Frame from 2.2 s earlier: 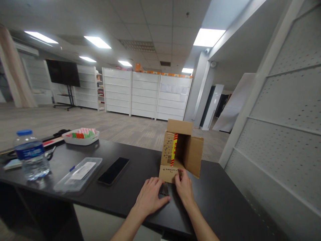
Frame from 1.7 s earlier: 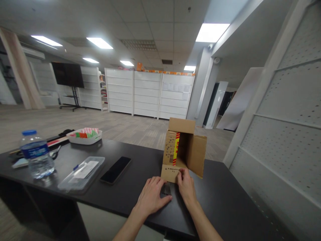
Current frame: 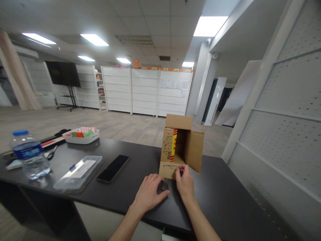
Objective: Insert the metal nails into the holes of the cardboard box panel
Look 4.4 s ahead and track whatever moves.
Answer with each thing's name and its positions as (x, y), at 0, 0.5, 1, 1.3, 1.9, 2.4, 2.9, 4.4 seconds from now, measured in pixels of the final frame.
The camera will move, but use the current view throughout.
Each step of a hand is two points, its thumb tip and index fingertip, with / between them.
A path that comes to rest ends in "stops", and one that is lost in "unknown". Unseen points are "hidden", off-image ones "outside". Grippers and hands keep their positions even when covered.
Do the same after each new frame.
metal nail: (180, 168) (180, 171) (175, 182) (174, 186) hidden hidden hidden hidden
right hand: (178, 168)/(178, 169) (178, 170)/(180, 172) (174, 183)/(175, 186) (174, 187)/(176, 190) (172, 192)/(171, 193) stops

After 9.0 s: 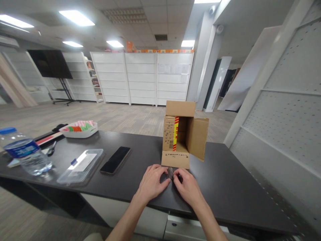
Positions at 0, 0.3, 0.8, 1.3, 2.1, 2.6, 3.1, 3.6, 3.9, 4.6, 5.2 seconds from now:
metal nail: hidden hidden hidden hidden (167, 173) (167, 173) (165, 169) (164, 165) (165, 164) (167, 154) (167, 155)
left hand: (168, 180)/(168, 175) (168, 180)/(169, 175) (168, 180)/(169, 175) (165, 180)/(167, 175) (164, 178)/(167, 175) (165, 175)/(167, 175) (163, 171)/(166, 171) (162, 171)/(165, 171) (163, 169)/(165, 170) (166, 156)/(168, 156) (166, 158)/(167, 157)

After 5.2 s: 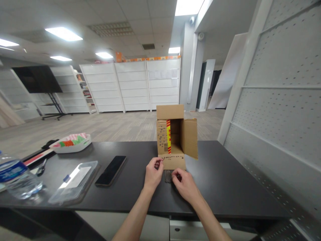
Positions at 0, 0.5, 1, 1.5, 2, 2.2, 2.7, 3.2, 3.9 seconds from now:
left hand: (162, 161)/(163, 161) (162, 162)/(163, 161) (162, 160)/(163, 159) (162, 160)/(164, 159) (164, 163)/(165, 164) (164, 163)/(166, 162) (164, 163)/(166, 159) (161, 164)/(165, 161) (163, 178)/(167, 174)

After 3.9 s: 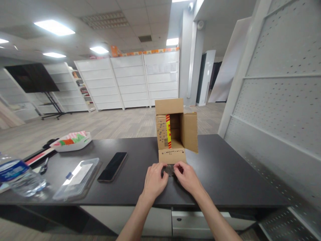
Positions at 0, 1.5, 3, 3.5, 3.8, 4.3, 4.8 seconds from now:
metal nail: hidden (166, 168) (164, 157) (163, 150) (163, 152) stops
left hand: (164, 173)/(168, 168) (167, 175)/(169, 169) (161, 159)/(165, 158) (160, 152)/(162, 151) (161, 154)/(163, 153) (161, 154)/(163, 152) (165, 155)/(166, 154)

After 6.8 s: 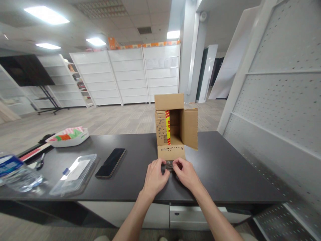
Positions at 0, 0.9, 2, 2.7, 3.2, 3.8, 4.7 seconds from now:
metal nail: hidden (167, 167) (166, 163) (164, 154) (164, 147) (165, 149) (158, 149)
left hand: (165, 170)/(167, 165) (166, 173)/(168, 166) (165, 164)/(168, 164) (161, 156)/(165, 155) (162, 148)/(165, 147) (164, 151)/(165, 150) (156, 150)/(158, 149)
right hand: (174, 164)/(172, 167) (174, 164)/(172, 167) (174, 164)/(172, 167) (174, 164)/(173, 167) (174, 164)/(172, 167) (174, 164)/(173, 168) (166, 173)/(163, 167)

